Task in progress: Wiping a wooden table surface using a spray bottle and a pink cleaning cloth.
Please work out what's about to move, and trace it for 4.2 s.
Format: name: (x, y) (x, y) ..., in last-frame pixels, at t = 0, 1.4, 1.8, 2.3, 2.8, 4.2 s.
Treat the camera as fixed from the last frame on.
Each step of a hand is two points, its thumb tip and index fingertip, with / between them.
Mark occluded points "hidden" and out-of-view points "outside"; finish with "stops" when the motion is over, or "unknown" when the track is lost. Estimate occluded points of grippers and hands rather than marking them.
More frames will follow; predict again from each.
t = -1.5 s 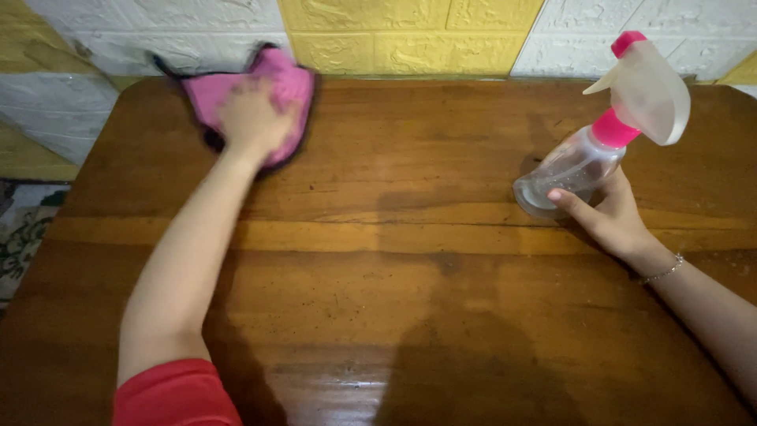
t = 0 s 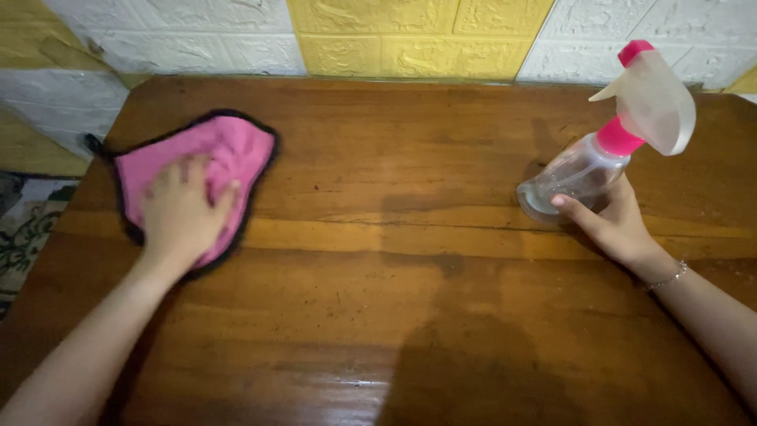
pink cloth with black trim: (195, 187) (455, 104) (465, 116) (471, 337) (532, 326) (543, 172)
clear spray bottle with pink collar: (603, 151) (607, 151) (604, 150) (619, 141) (660, 126) (591, 153)
left hand: (233, 186)/(201, 153) (481, 121)/(472, 79) (486, 141)/(478, 99) (464, 418)/(494, 358) (519, 389)/(552, 335) (595, 221)/(585, 183)
right hand: (556, 201)/(569, 160) (559, 200)/(576, 157) (559, 198)/(584, 149) (564, 189)/(606, 136) (612, 168)/(643, 135) (621, 193)/(593, 148)

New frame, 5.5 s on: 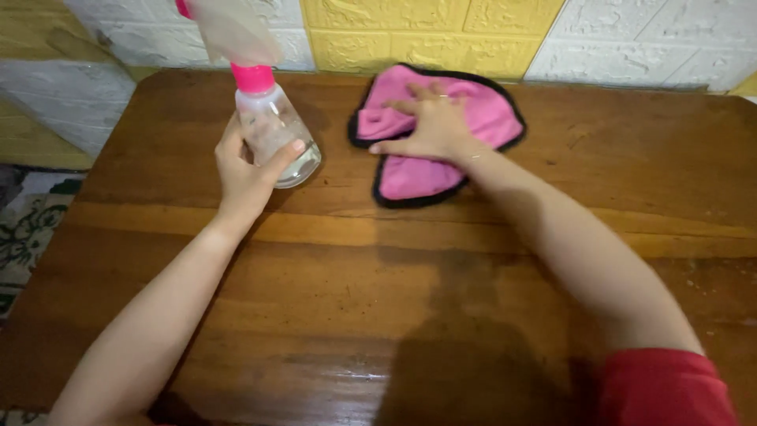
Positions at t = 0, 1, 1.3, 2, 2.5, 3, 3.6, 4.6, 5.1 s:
pink cloth with black trim: (432, 128) (495, 239) (490, 138) (453, 345) (512, 205) (483, 174) (534, 350) (542, 225) (608, 371)
clear spray bottle with pink collar: (260, 104) (262, 117) stops
left hand: (297, 143)/(273, 113) (299, 151)/(276, 118) (297, 151)/(253, 95) (284, 152)/(203, 91) (395, 258)/(420, 219) (392, 239)/(387, 190) stops
right hand: (376, 156)/(391, 109) (489, 284)/(453, 242) (452, 153)/(444, 109) outside/(413, 411) (496, 225)/(468, 206) (453, 191)/(432, 149) outside/(484, 375) (514, 253)/(497, 194) outside/(563, 406)

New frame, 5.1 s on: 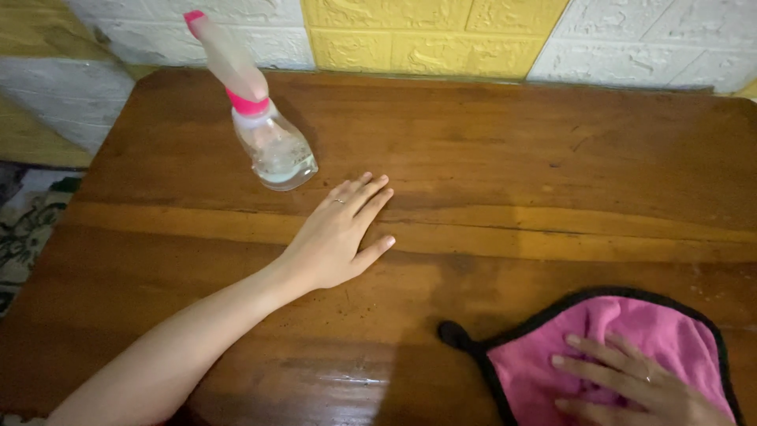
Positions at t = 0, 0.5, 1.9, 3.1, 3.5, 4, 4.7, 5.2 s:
pink cloth with black trim: (609, 373) (585, 191) (680, 339) (618, 159) (693, 328) (706, 316) (656, 127) (697, 257)
right hand: outside/(564, 408) (547, 198)/(539, 159) (652, 363)/(655, 309) (575, 151)/(585, 133) (671, 348)/(670, 315) (680, 319)/(678, 279) (616, 108)/(628, 96) (671, 252)/(683, 226)

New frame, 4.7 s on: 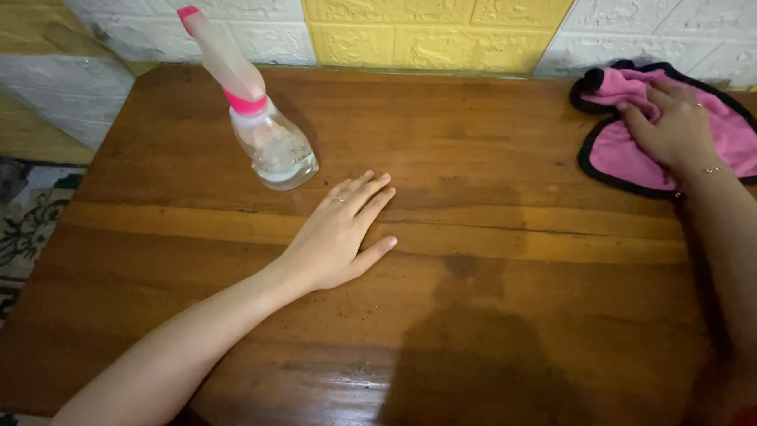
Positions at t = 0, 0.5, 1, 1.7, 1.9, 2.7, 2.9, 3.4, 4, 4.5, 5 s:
pink cloth with black trim: (662, 128) (704, 262) outside (694, 146) (645, 131) (479, 260) (551, 248) outside (719, 139) (450, 154) (571, 132)
left hand: (391, 241)/(388, 189) (390, 241)/(387, 188) (391, 239)/(386, 186) (390, 240)/(387, 187) (389, 241)/(386, 188) (405, 293)/(437, 274) (396, 287)/(429, 268) (396, 283)/(419, 269) stops
right hand: (622, 108)/(634, 96) (677, 256)/(691, 230) (739, 396)/(751, 357) (642, 126)/(660, 105) (591, 110)/(608, 87) (435, 302)/(410, 248) (518, 273)/(495, 225) (729, 189)/(754, 156) (662, 122)/(694, 96) (405, 159)/(411, 114) (545, 138)/(536, 108)

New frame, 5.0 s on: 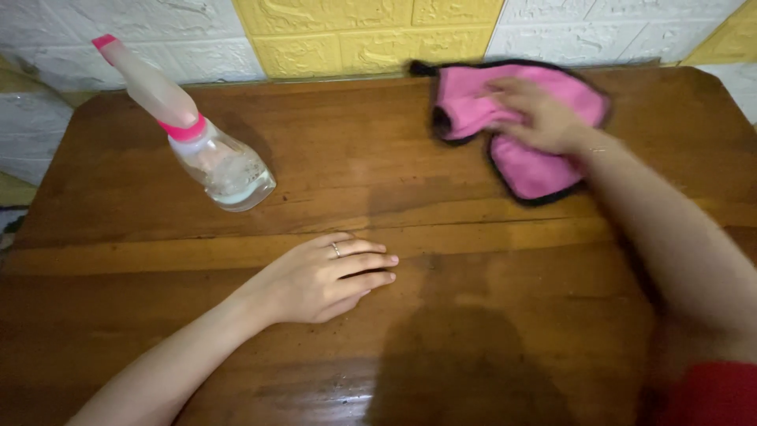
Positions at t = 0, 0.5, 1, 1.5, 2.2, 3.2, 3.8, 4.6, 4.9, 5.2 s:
pink cloth with black trim: (520, 121) (702, 122) (493, 145) (439, 193) (725, 180) (420, 241) (619, 234) (629, 261) (495, 271) (413, 265)
left hand: (363, 294)/(388, 277) (367, 292)/(388, 277) (364, 292)/(389, 277) (365, 287)/(398, 273) (367, 286)/(394, 274) (365, 289)/(396, 275) (365, 290)/(396, 273) (364, 287)/(396, 272) (367, 288)/(403, 279) (373, 298)/(402, 279)
right hand: (497, 129)/(486, 101) (691, 101)/(714, 98) (445, 146)/(464, 110) (407, 215)/(384, 169) (697, 169)/(718, 173) (390, 277)/(367, 214) (580, 252)/(576, 196) (576, 262)/(596, 220) (451, 295)/(444, 240) (379, 299)/(353, 249)

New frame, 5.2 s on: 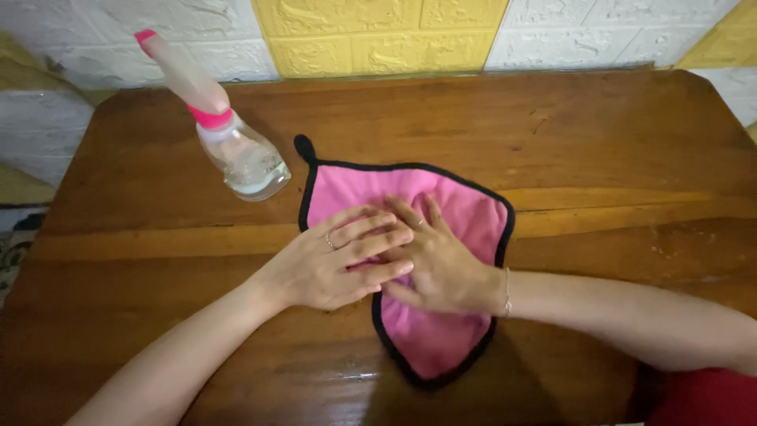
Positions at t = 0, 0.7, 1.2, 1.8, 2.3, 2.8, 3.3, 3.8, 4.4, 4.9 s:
pink cloth with black trim: (420, 254) (642, 131) (592, 111) (403, 155) (441, 305) (441, 178) (476, 150) (421, 328) (405, 121) (334, 182)
clear spray bottle with pink collar: (220, 133) (220, 133) (220, 133) (220, 133) (220, 133) (220, 133) (220, 133) (220, 133) (220, 133) (138, 99)
left hand: (381, 285)/(411, 265) (374, 268)/(406, 256) (375, 270)/(403, 255) (373, 271)/(401, 251) (375, 281)/(394, 228) (377, 271)/(394, 225) (360, 240)/(369, 197) (339, 217)/(337, 178) (254, 151)/(154, 115) (197, 132)/(98, 91)
right hand: (387, 288)/(362, 239) (602, 122)/(621, 103) (539, 99)/(575, 73) (357, 181)/(372, 131) (398, 365)/(385, 287) (409, 205)/(391, 153) (440, 161)/(438, 124) (441, 395)/(374, 373) (371, 135)/(365, 101) (299, 208)/(294, 162)

